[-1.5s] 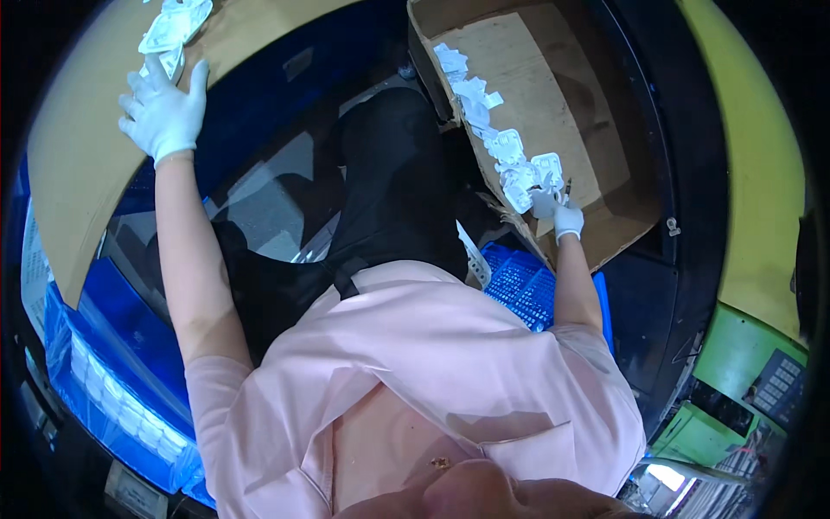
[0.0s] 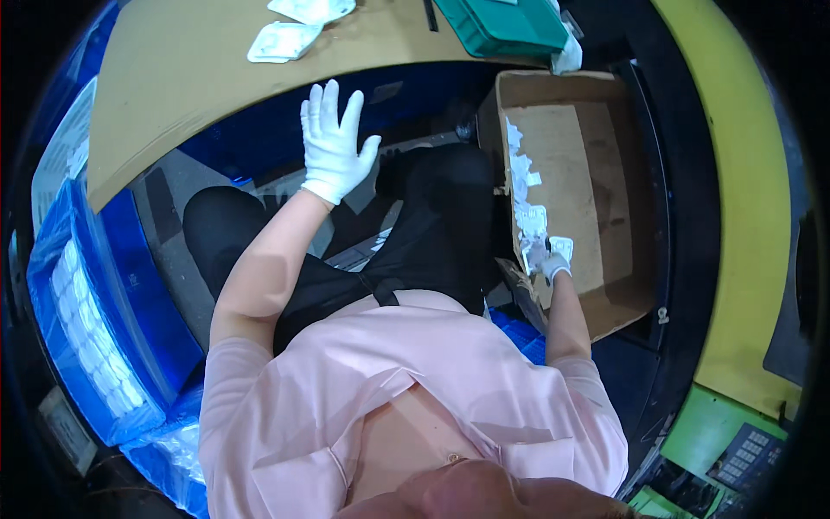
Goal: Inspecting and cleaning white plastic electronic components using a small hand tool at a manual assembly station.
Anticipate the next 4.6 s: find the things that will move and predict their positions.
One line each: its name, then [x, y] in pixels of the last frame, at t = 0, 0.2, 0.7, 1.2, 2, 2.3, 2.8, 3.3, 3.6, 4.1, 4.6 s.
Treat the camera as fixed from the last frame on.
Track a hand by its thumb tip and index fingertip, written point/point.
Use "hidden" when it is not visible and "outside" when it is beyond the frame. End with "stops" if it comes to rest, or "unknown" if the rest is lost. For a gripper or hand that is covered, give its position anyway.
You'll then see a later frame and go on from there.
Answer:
cutting pliers with pale handles: [549, 249] [555, 251] [454, 149] [399, 183] [394, 199] [395, 201] [395, 204] [395, 207] [401, 202] [568, 234] [565, 223]
white molded plastic part: hidden hidden [397, 133] [335, 116] [368, 139] [369, 138] [371, 148] [373, 153] [368, 138] [380, 123] [375, 11]
left hand: [372, 138]/[362, 95] [373, 133]/[359, 93] [347, 131]/[439, 133] [312, 125]/[372, 77] [354, 163]/[403, 105] [356, 162]/[406, 108] [361, 168]/[410, 117] [370, 173]/[413, 127] [361, 145]/[402, 108] [359, 113]/[379, 108] [372, 9]/[369, 2]
right hand: [535, 261]/[546, 257] [541, 260]/[555, 263] [426, 177]/[432, 151] [405, 206]/[403, 159] [405, 225]/[397, 186] [405, 225]/[397, 186] [406, 226]/[397, 192] [411, 219]/[397, 201] [417, 220]/[407, 194] [555, 242]/[559, 238] [511, 251]/[514, 240]

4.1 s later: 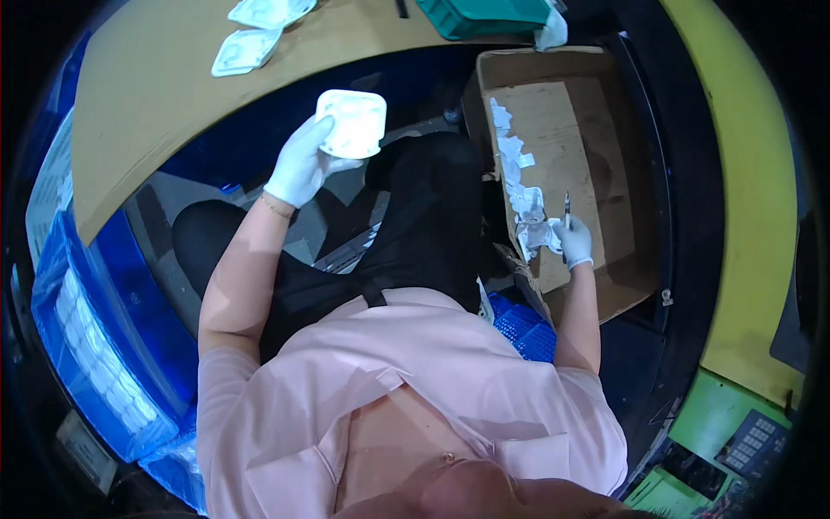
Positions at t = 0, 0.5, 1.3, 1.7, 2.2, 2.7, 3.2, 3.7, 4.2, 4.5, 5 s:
cutting pliers with pale handles: [567, 215] [562, 205] [550, 181] [529, 160] [519, 131] [527, 142] [536, 154] [544, 166] [402, 240] [404, 220] [397, 207]
white molded plastic part: [351, 123] [336, 6] [300, 4] stops
white molded plastic part: hidden hidden hidden hidden hidden hidden hidden [526, 182] [399, 177] [372, 160] [331, 139]
left hand: [330, 115]/[352, 106] [336, 4]/outside [361, 136]/[363, 122] [346, 132]/[349, 132] [345, 132]/[349, 134] [348, 135]/[351, 138] [354, 138]/[356, 141] [368, 141]/[370, 143] [384, 137]/[428, 162] [360, 139]/[397, 124] [302, 133]/[359, 84]
right hand: [554, 225]/[557, 220] [509, 235]/[512, 223] [536, 187]/[550, 170] [511, 168]/[514, 164] [505, 136]/[506, 131] [493, 136]/[493, 140] [503, 162]/[504, 162] [531, 179]/[533, 168] [421, 239]/[392, 222] [405, 237]/[387, 194] [408, 252]/[398, 186]

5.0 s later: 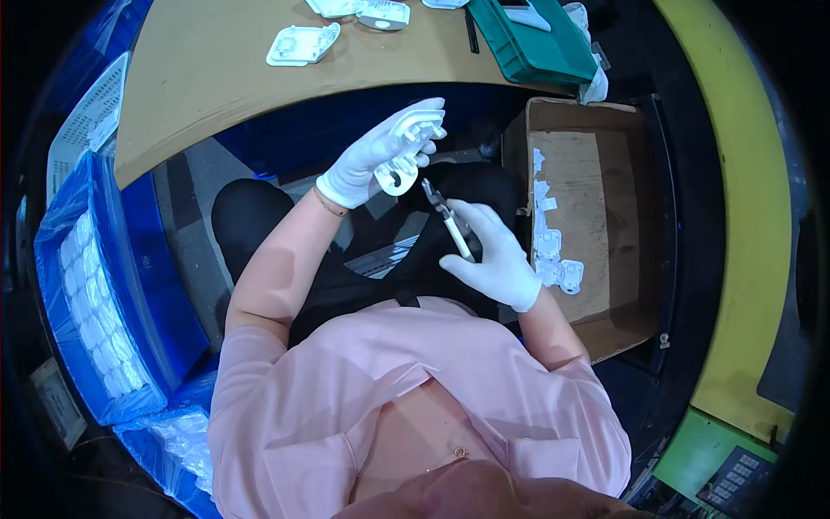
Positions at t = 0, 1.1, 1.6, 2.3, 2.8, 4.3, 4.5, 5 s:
cutting pliers with pale handles: [449, 222] [430, 215] [461, 215] [509, 204] [527, 201] [553, 223] [571, 216] [491, 196]
white molded plastic part: [409, 147] [423, 164] [411, 156] [389, 35] stops
white molded plastic part: hidden hidden hidden hidden hidden [543, 218] [563, 209] [467, 188]
left hand: [394, 133]/[436, 104] [437, 187]/[454, 140] [417, 140]/[421, 111] [376, 23]/[379, 5] [377, 60]/[377, 32] [391, 130]/[397, 109] [422, 171]/[429, 144] [457, 242]/[462, 152]
right hand: [452, 264]/[453, 203] [453, 229]/[438, 199] [466, 233]/[468, 207] [549, 275]/[552, 279] [518, 214]/[524, 207] [533, 236]/[544, 237] [553, 218]/[554, 217] [466, 218]/[471, 188]

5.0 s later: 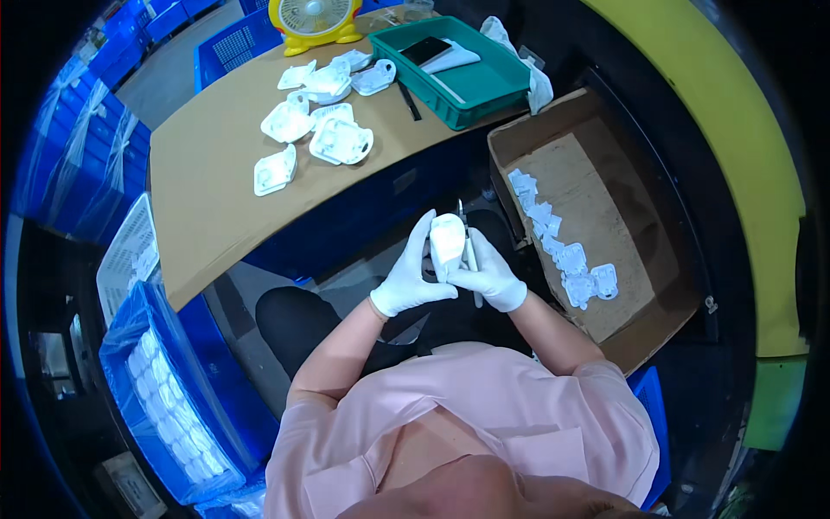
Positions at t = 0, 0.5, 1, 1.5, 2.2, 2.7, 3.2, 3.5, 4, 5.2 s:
cutting pliers with pale handles: [467, 244] [453, 247] [439, 278] [432, 266] [547, 230] [604, 284] [594, 265] [587, 257] [577, 230] [382, 256]
white molded plastic part: [446, 244] [443, 248] [427, 262] [416, 257] [233, 212] [236, 203] [233, 200] [233, 204] [241, 207] [241, 207]
white molded plastic part: hidden hidden hidden hidden [575, 259] [575, 259] [578, 259] [575, 253] [546, 201] [310, 251]
left hand: [455, 294]/[435, 214] [444, 280]/[430, 214] [390, 232]/[443, 222] [382, 228]/[429, 212] [224, 207]/[210, 214] [230, 208]/[204, 218] [236, 212]/[210, 222] [239, 212]/[215, 222] [408, 232]/[381, 192] [258, 269]/[344, 193]
right hand: [448, 272]/[450, 243] [467, 256]/[460, 242] [454, 284]/[448, 253] [441, 284]/[443, 251] [510, 244]/[522, 229] [587, 284]/[592, 286] [575, 270]/[578, 271] [565, 264]/[561, 264] [553, 245]/[546, 229] [445, 266]/[430, 218]

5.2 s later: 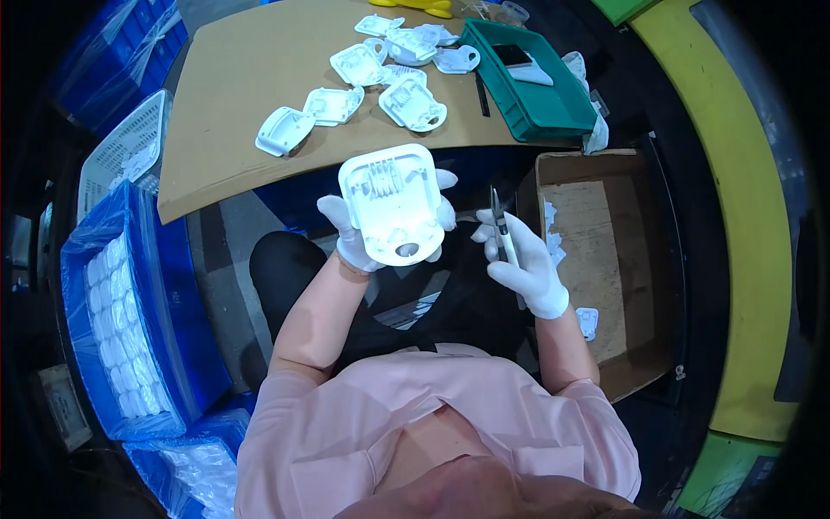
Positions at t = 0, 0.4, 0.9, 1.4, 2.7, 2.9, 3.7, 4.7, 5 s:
cutting pliers with pale handles: [504, 239] [495, 211] [499, 220] [522, 216] [463, 109] stops
white molded plastic part: [392, 202] [416, 216] [357, 214] [334, 190] [359, 167] [388, 166] [400, 229] [457, 186] [480, 193]
open brown cardboard box: [598, 267] [598, 267] [598, 267] [598, 267] [598, 267] [598, 267] [558, 296] [550, 309] [541, 299]
left hand: [302, 202]/[426, 157] [411, 224]/[440, 185] [284, 233]/[413, 200] [323, 276]/[443, 238] [326, 158]/[360, 147] [361, 153]/[388, 150] [396, 196]/[402, 220] [452, 191]/[473, 206] [468, 184]/[492, 193]
right hand: [495, 266]/[486, 215] [483, 226]/[486, 197] [502, 230]/[491, 215] [539, 226]/[503, 207] [496, 178]/[509, 163] [541, 266]/[559, 248] [483, 342]/[486, 339] [536, 393]/[536, 392] [541, 395]/[539, 395]

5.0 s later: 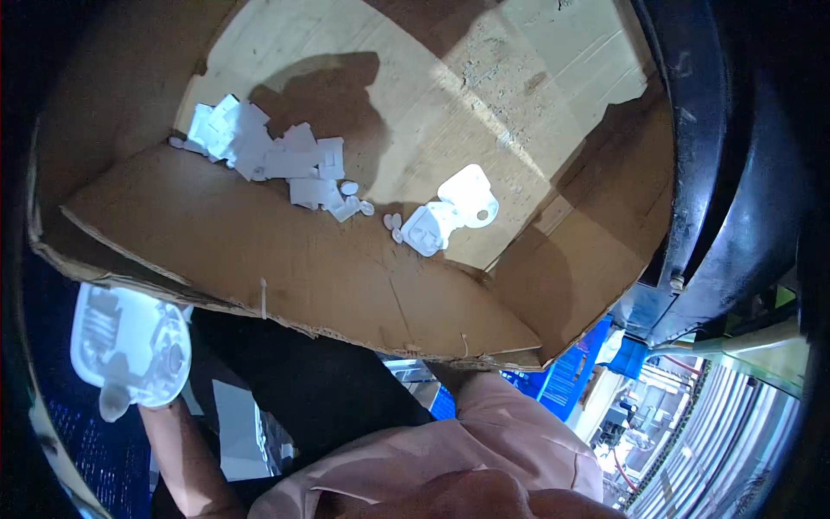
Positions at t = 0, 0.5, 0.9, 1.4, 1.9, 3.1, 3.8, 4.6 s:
white molded plastic part: [131, 341] [126, 325] [127, 322] [138, 431] hidden hidden hidden hidden
open brown cardboard box: [376, 162] [366, 153] [373, 144] [400, 130] [499, 424] hidden [311, 447] [311, 447]
left hand: [119, 400]/[137, 278] [94, 394]/[117, 253] [81, 369]/[118, 256] [105, 447]/[139, 396] unknown
right hand: [471, 302]/[469, 293] [462, 312]/[458, 305] [457, 327]/[450, 321] [410, 290]/[401, 283] [237, 421]/[210, 389] unknown

